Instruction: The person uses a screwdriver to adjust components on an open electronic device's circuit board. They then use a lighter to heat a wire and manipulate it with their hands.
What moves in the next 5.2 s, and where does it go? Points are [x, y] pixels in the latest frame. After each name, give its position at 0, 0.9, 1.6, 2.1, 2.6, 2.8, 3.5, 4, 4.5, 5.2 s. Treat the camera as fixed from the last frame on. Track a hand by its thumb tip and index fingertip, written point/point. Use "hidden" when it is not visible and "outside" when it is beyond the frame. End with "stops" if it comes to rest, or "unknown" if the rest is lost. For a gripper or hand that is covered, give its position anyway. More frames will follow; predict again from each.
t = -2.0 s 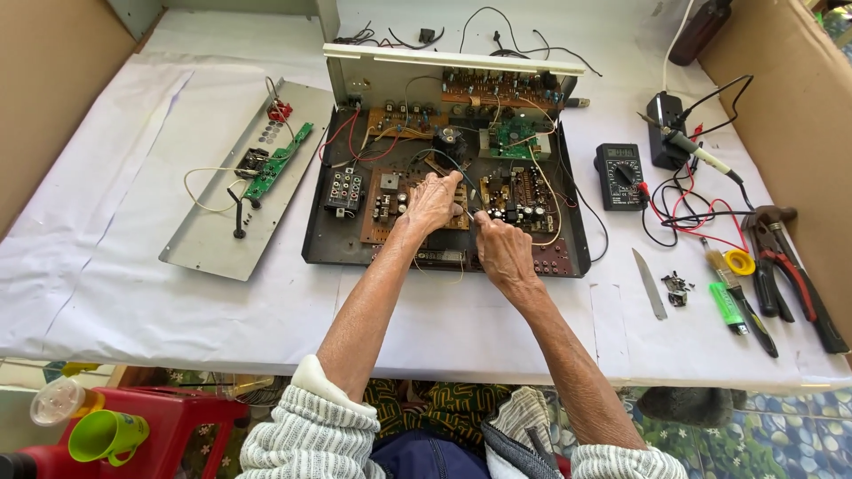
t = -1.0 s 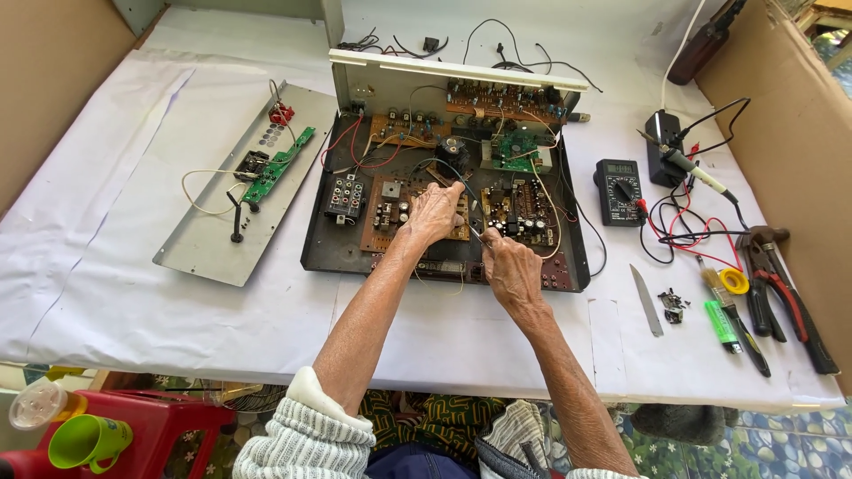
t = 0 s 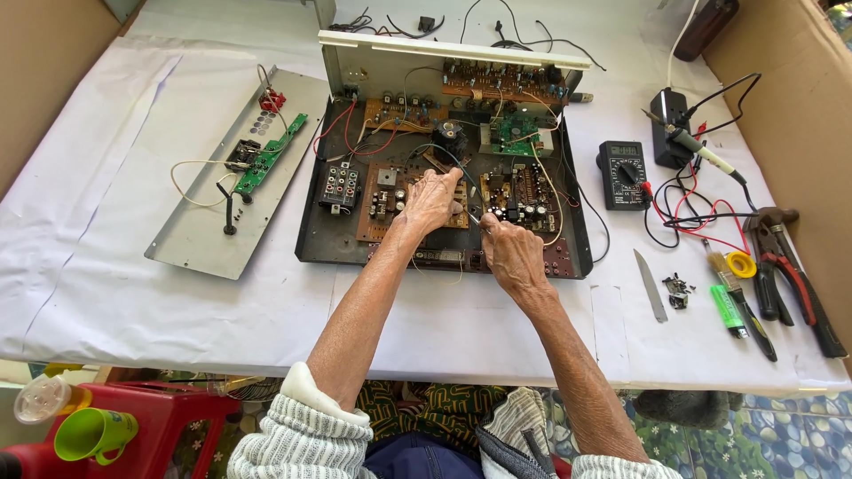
clear-handled tester screwdriver: [477, 221] [484, 216] [482, 229] [475, 225] [498, 255] [517, 277] [531, 281] [527, 288] [521, 286] [507, 290]
left hand: [455, 210]/[458, 178] [457, 209]/[460, 174] [461, 206]/[461, 168] [460, 206]/[460, 169] [459, 207]/[461, 171] [456, 209]/[460, 173] [455, 213]/[456, 174] [463, 207]/[464, 171] [453, 206]/[454, 163] [395, 275]/[404, 263]
right hand: [487, 231]/[484, 229] [492, 225]/[488, 219] [487, 238]/[484, 233] [484, 240]/[479, 232] [507, 267]/[498, 259] [523, 291]/[517, 278] [526, 297]/[522, 281] [526, 293]/[526, 278] [525, 295]/[524, 279] [505, 303]/[505, 292]

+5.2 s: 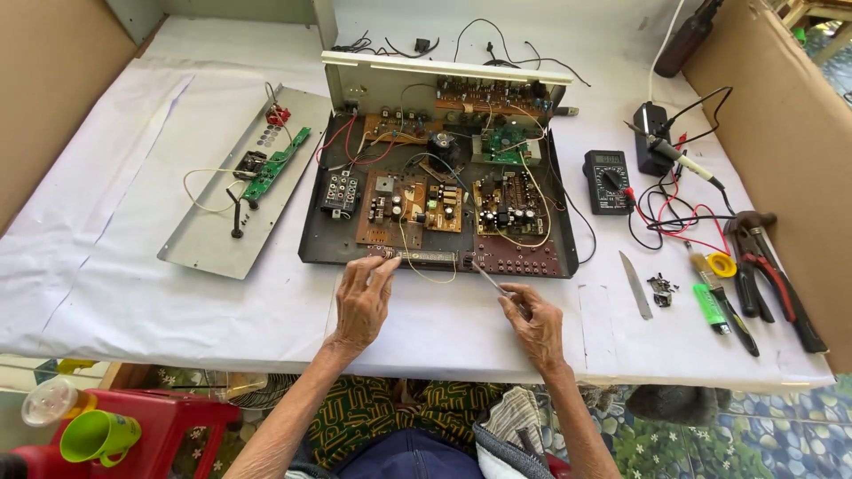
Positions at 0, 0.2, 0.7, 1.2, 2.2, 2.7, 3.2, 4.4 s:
clear-handled tester screwdriver: [501, 289] [488, 293] [486, 298] [488, 299] [475, 295] [491, 306] [508, 318] [508, 318]
steel knife blade: [636, 286] [636, 286] [636, 286] [636, 286] [636, 286] [636, 286] [636, 286] [628, 262]
thin yellow wire: [423, 275] [428, 275] [410, 257] [408, 263] [402, 271] [438, 283] [410, 275] [391, 254]
left hand: [395, 273]/[403, 261] [410, 275]/[420, 266] [413, 279]/[417, 278] [426, 296]/[430, 295] [420, 291]/[423, 294] [417, 286]/[424, 287] [429, 295]/[434, 291] [420, 279]/[421, 280]
right hand: [499, 300]/[499, 290] [491, 305]/[491, 297] [487, 303]/[488, 296] [487, 302]/[489, 297] [465, 291]/[465, 291] [469, 283]/[467, 286] [455, 288]/[455, 287] [634, 283]/[640, 275]

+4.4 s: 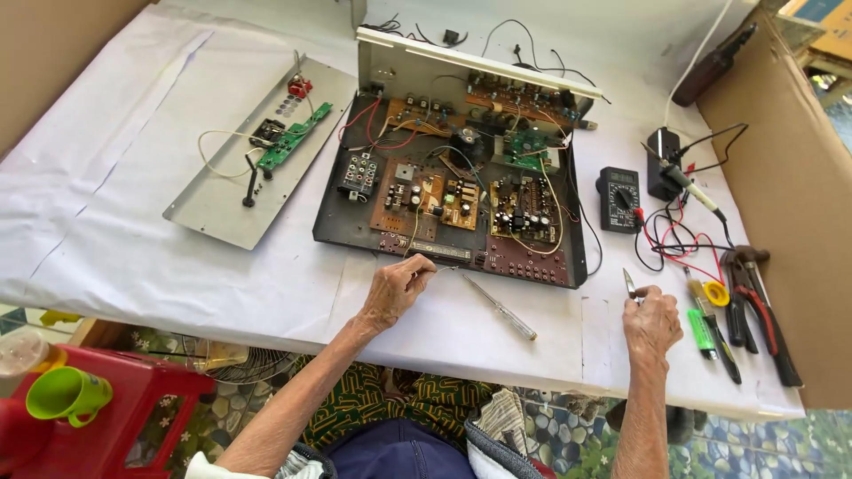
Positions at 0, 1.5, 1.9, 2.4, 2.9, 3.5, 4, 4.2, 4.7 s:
steel knife blade: [630, 283] [442, 269] [443, 269] [436, 264] [427, 258] [427, 255] [438, 247] [457, 237] hidden
right hand: [633, 305]/[640, 298] [447, 282]/[449, 259] [446, 279]/[449, 260] [440, 276]/[444, 258] [431, 266]/[433, 257] [433, 267]/[435, 258] [448, 248]/[449, 249] [457, 257]/[460, 253] [613, 430]/[613, 420]

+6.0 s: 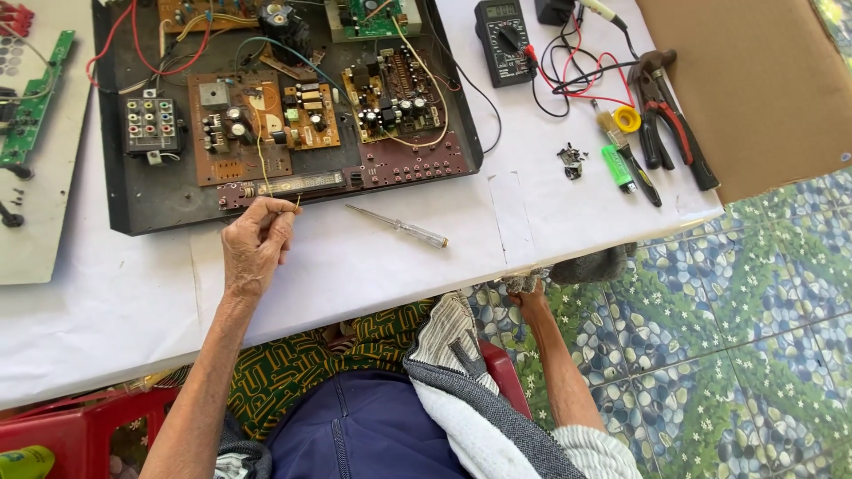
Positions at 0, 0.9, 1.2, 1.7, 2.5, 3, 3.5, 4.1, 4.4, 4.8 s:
steel knife blade: hidden hidden hidden [321, 244] [302, 230] [300, 225] [430, 201] [545, 180] stops
thin yellow wire: [266, 182] [263, 171] [265, 177] [259, 183] [258, 185] [250, 191] [254, 187] [257, 181] [256, 192] [258, 189]
right hand: [513, 289]/[505, 280] [533, 331]/[520, 332] [565, 302]/[543, 291] [324, 258]/[314, 212] [301, 240]/[287, 212] [310, 226]/[303, 204] [518, 179]/[523, 163] [390, 201]/[381, 192] [305, 224]/[292, 214] [318, 219]/[316, 221]

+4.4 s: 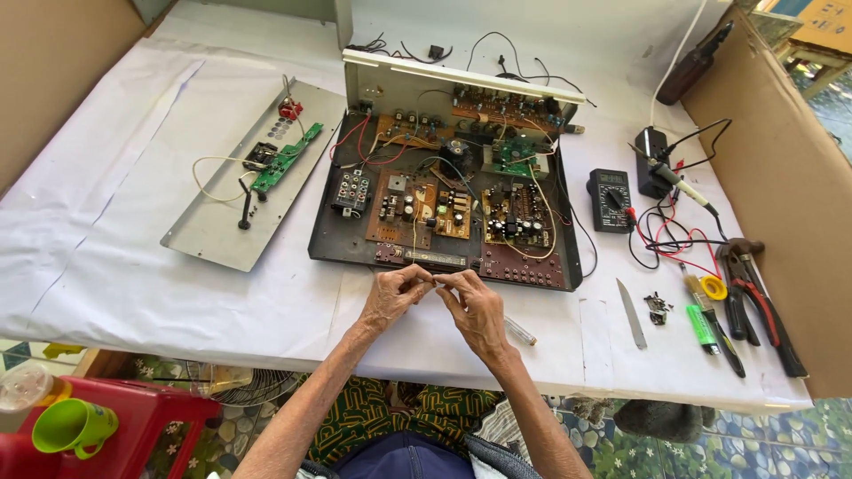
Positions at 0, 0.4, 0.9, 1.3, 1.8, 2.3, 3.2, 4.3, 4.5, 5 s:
thin yellow wire: [414, 253] [415, 251] [436, 278] [437, 279] [438, 274] [444, 278] stops
right hand: [441, 287]/[437, 276] [448, 287]/[446, 287] [457, 281]/[459, 286] [457, 280]/[458, 287] [461, 279]/[460, 282] [544, 301]/[540, 291] [720, 337]/[719, 339] [700, 323]/[707, 318] [701, 316]/[711, 318] [737, 304]/[747, 299]

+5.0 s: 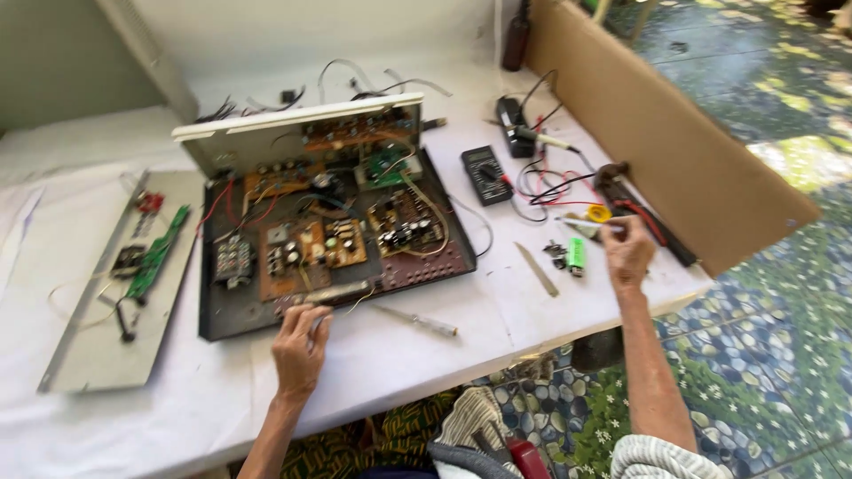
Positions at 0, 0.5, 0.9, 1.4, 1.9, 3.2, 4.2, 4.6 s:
small thin white-handled tool: [594, 225] [543, 250] [495, 273] [586, 263] [530, 260] [422, 256] [426, 309] [417, 288]
left hand: [335, 312]/[336, 309] [328, 310]/[332, 303] [303, 308]/[308, 297] [228, 176]/[233, 170] [220, 146]/[225, 143] [128, 181]/[121, 167] [120, 181]/[113, 168] [98, 169]/[90, 159]
right hand: [618, 223]/[623, 217] [489, 275]/[478, 274] [488, 264]/[484, 267] [563, 258]/[561, 263] [510, 259]/[508, 262] [405, 264]/[413, 274] [409, 309]/[406, 300] [392, 292]/[389, 285]

